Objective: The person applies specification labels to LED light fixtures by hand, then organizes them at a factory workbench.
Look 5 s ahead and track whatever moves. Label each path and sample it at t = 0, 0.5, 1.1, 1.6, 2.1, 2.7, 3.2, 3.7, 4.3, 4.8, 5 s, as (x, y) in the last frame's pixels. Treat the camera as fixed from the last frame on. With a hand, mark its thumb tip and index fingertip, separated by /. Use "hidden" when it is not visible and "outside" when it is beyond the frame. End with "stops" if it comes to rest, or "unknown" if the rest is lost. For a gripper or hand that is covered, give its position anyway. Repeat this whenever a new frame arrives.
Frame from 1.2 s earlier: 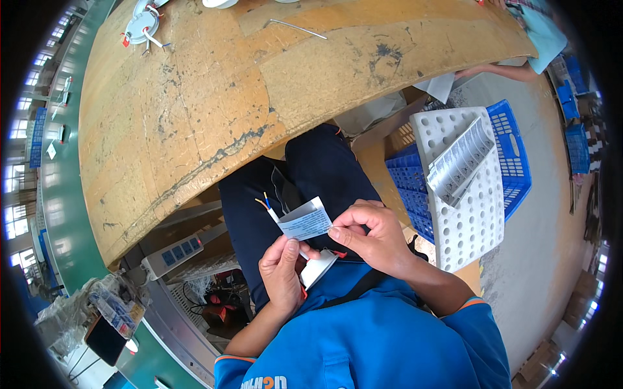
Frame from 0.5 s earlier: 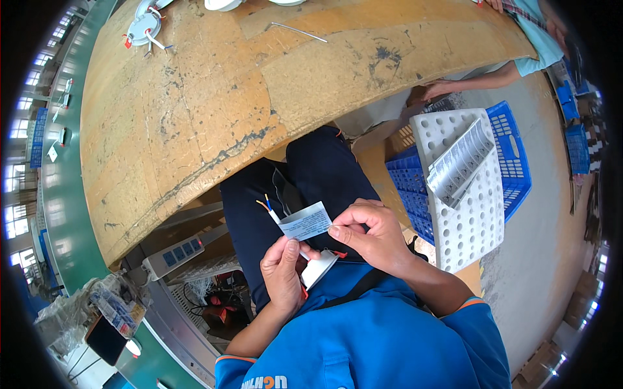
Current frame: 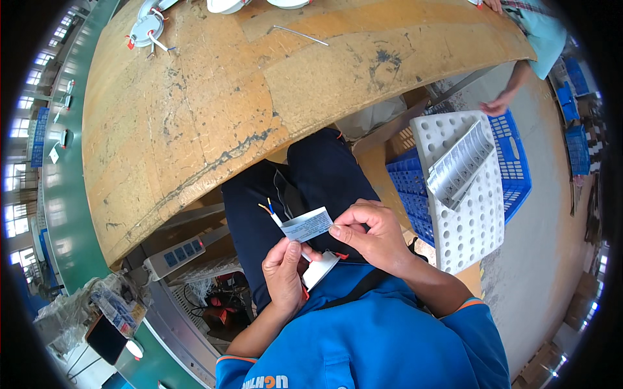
white round LED downlight with red clips and cable: (319, 270) (321, 273) (324, 273) (307, 239) (331, 261) (348, 257) (349, 251) (354, 250) (359, 256) stops
silver specification label: (307, 226) (306, 226) (313, 228) (326, 182) (308, 212) (336, 221) (329, 217) (325, 218) (327, 227) stops
left hand: (294, 244)/(304, 233) (294, 248)/(306, 239) (307, 249)/(305, 232) (330, 220)/(280, 201) (321, 237)/(320, 219) (352, 226)/(356, 221) (339, 224)/(342, 204) (336, 226)/(339, 219) (339, 237)/(338, 228) (334, 241)/(324, 190) (340, 242)/(343, 226)
right hand: (333, 231)/(338, 230) (333, 222)/(337, 219) (333, 209)/(322, 191) (312, 228)/(307, 217) (337, 246)/(331, 238) (363, 202)/(367, 197) (351, 207)/(354, 205) (340, 219)/(343, 210) (341, 233)/(348, 226) (345, 235)/(352, 226) (345, 236)/(348, 227)

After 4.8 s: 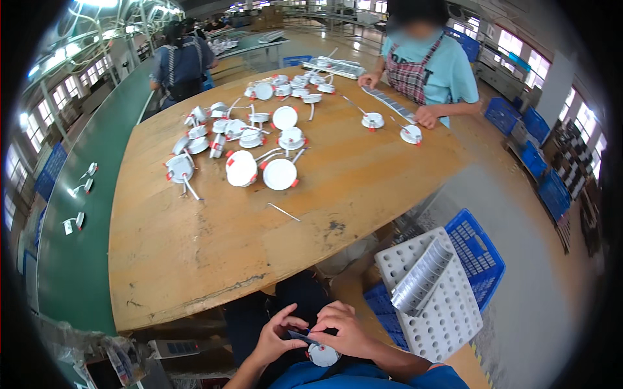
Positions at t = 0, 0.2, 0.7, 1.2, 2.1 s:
white round LED downlight with red clips and cable: (324, 353) (323, 354) (322, 355) (318, 354) (311, 356)
left hand: (306, 343)/(299, 311) (313, 347)/(315, 337) (316, 343)/(323, 342) (313, 343)/(319, 339) (277, 336)/(291, 328)
right hand: (312, 337)/(317, 332) (313, 339)/(315, 333) (314, 336)/(319, 331) (316, 333)/(321, 328) (325, 328)/(328, 328)

